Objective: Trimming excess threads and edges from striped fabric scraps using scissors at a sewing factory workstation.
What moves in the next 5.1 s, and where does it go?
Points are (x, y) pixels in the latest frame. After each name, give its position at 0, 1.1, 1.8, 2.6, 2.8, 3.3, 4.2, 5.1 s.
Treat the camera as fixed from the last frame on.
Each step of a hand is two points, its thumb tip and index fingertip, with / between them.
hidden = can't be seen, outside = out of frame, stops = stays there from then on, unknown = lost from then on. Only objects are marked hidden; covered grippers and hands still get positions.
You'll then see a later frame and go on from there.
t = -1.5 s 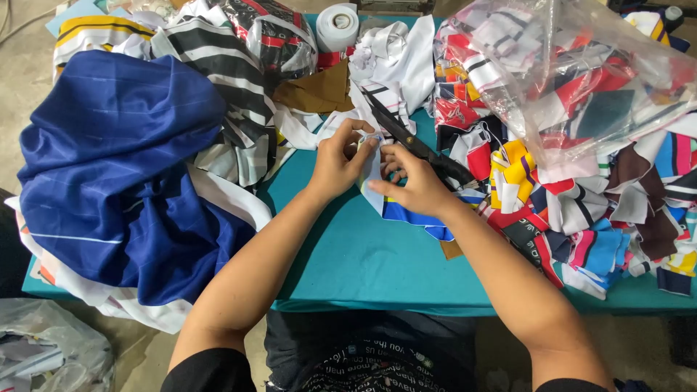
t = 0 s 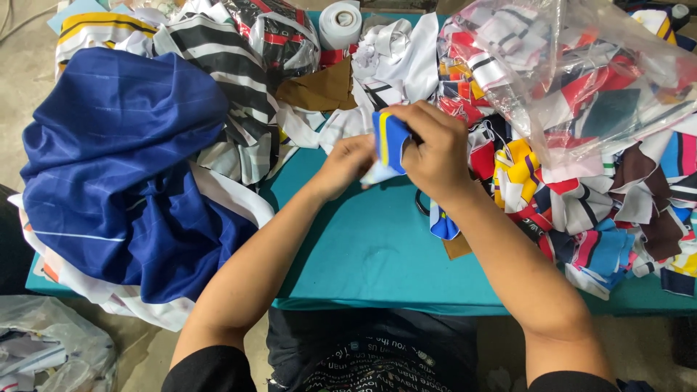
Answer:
blue fabric strip with yellow stripe: (390, 150) (394, 204) (393, 211) (390, 205) (390, 203) (397, 195) (378, 179) (377, 163)
left hand: (382, 139)/(384, 162) (388, 154)/(389, 147) (370, 149)/(388, 131) (373, 144)/(370, 138) (375, 146)/(380, 148) (366, 147)/(386, 143) (346, 110)/(366, 112) (321, 140)/(313, 146)
right hand: (397, 121)/(383, 113) (421, 135)/(411, 136) (437, 164)/(416, 158) (402, 141)/(401, 152) (410, 141)/(405, 150) (404, 156)/(394, 148) (373, 176)/(367, 157) (383, 164)/(391, 171)

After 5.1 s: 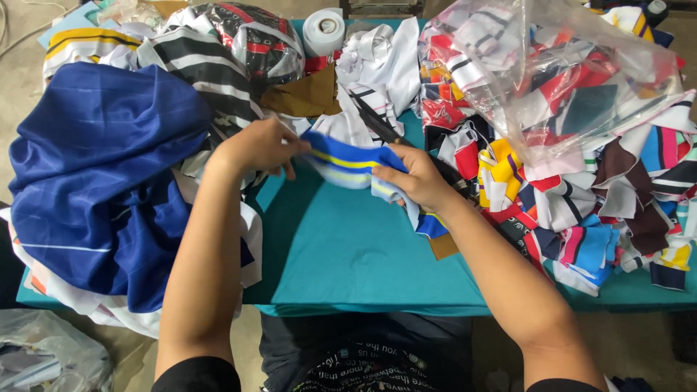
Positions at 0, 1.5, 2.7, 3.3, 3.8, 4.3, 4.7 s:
blue fabric strip with yellow stripe: (365, 169) (375, 170) (371, 175) (370, 176) (376, 172) (383, 173) (377, 189)
left hand: (309, 147)/(302, 153) (368, 159)/(373, 155) (368, 166)/(374, 167) (366, 158)/(368, 165) (368, 164)/(367, 169) (379, 169)/(383, 169) (384, 177)/(384, 178)
right hand: (370, 169)/(378, 176) (396, 156)/(391, 151) (387, 166)/(379, 156) (377, 158)/(375, 156) (385, 152)/(385, 155) (385, 168)/(384, 160) (392, 165)/(387, 162)

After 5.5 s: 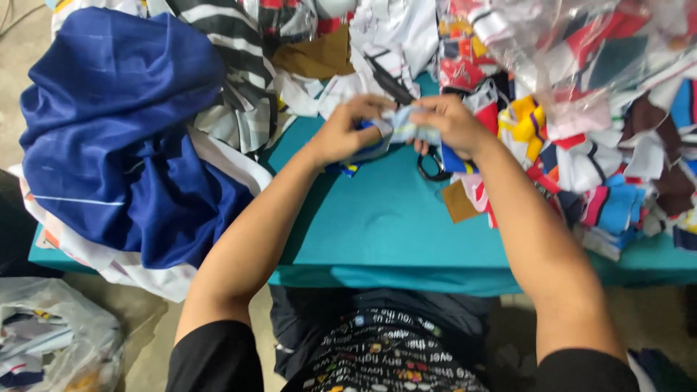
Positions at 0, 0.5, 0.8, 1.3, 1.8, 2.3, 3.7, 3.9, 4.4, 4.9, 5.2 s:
blue fabric strip with yellow stripe: (394, 128) (393, 135) (396, 140) (386, 132) (392, 140) (391, 126) (383, 138) (383, 136) (386, 139) (383, 145) (383, 146)
left hand: (377, 129)/(381, 128) (375, 121)/(371, 124) (400, 145)/(394, 136) (366, 113)/(358, 120) (405, 143)/(396, 149) (398, 131)/(393, 130) (412, 142)/(403, 111) (406, 143)/(400, 114) (401, 129)/(401, 115) (402, 123)/(401, 122) (402, 122)/(402, 123)
right hand: (410, 117)/(404, 120) (411, 133)/(406, 127) (410, 133)/(406, 133) (418, 134)/(409, 130) (410, 133)/(406, 127) (424, 103)/(423, 103) (394, 140)/(394, 140) (397, 129)/(394, 138) (393, 128)/(395, 135) (398, 135)/(394, 135) (399, 125)/(393, 136)

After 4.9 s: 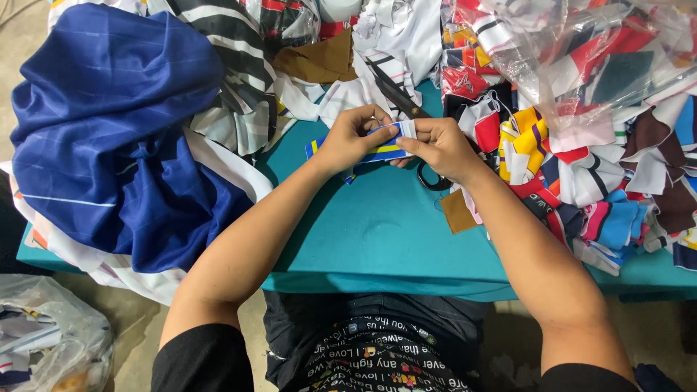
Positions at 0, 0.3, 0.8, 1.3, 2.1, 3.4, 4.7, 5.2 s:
blue fabric strip with yellow stripe: (377, 150) (377, 151) (376, 152) (376, 153) (390, 131) (398, 125) (440, 168) (445, 177)
left hand: (397, 129)/(396, 127) (397, 128)/(397, 129) (397, 130)/(398, 130) (395, 130)/(396, 128) (393, 127)/(393, 118) (292, 95)/(287, 106) (322, 156)/(330, 141) (344, 179)/(350, 163)
right hand: (392, 141)/(388, 140) (393, 131)/(388, 141) (391, 137)/(385, 139) (391, 132)/(387, 134) (427, 100)/(422, 111) (532, 135)/(523, 136) (567, 157)/(578, 157) (554, 166)/(564, 162)

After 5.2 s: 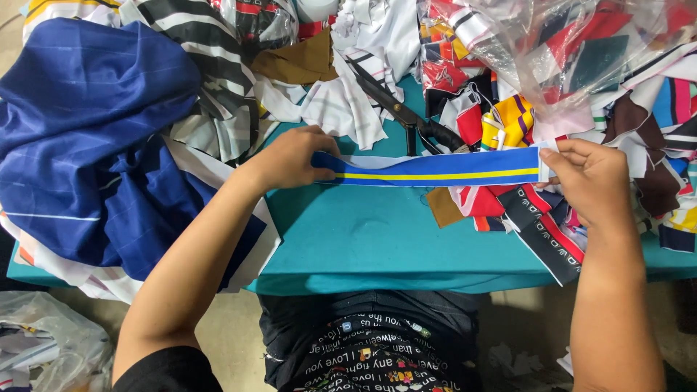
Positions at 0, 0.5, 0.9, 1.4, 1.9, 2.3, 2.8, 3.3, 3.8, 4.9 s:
blue fabric strip with yellow stripe: (433, 170) (433, 176) (434, 171) (433, 171) (435, 175) (443, 173) (448, 167) (442, 172) (432, 164) (426, 174)
left hand: (334, 177)/(338, 161) (327, 172)/(327, 154) (327, 161)/(323, 159) (332, 169)/(347, 155) (389, 190)/(406, 176) (381, 168)/(381, 155) (363, 163)/(367, 165) (341, 179)/(339, 171) (321, 173)/(310, 169) (325, 183)/(325, 147)
right hand: (542, 152)/(552, 149) (547, 150)/(558, 146) (548, 150)/(560, 149) (546, 149)/(558, 146) (551, 148)/(560, 146) (552, 151)/(558, 154) (566, 145)/(574, 150) (567, 146)/(577, 147) (561, 143)/(574, 142) (544, 147)/(552, 144)

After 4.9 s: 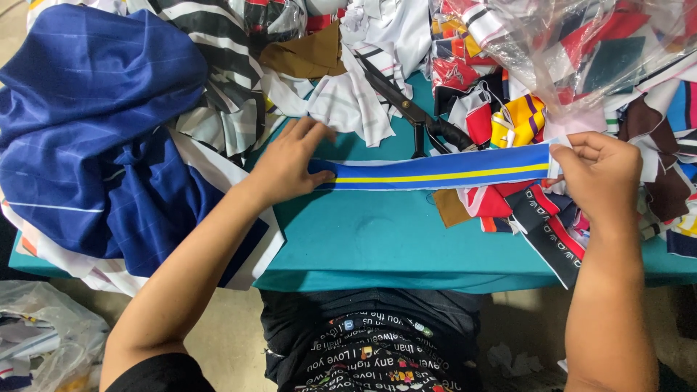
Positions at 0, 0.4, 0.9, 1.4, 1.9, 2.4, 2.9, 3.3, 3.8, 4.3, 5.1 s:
blue fabric strip with yellow stripe: (433, 172) (435, 172) (432, 177) (434, 176) (435, 174) (435, 174) (434, 176) (408, 172) (372, 165) (344, 164) (342, 164)
left hand: (330, 178)/(332, 142) (331, 177)/(364, 164) (335, 168)/(341, 181) (376, 173)/(400, 158) (410, 195)/(433, 175) (348, 176)/(346, 160) (327, 175)/(318, 165) (329, 161)/(325, 148) (288, 144)/(285, 131) (417, 150)/(414, 132) (414, 144)/(410, 140)
right hand: (554, 147)/(562, 144) (553, 149)/(565, 147) (552, 142)/(554, 140) (548, 149)/(555, 145) (544, 157)/(551, 155) (550, 158)/(559, 158) (558, 145)/(558, 143) (474, 142)/(470, 117) (445, 120)/(445, 97) (427, 139)/(425, 119) (418, 136)/(419, 137)

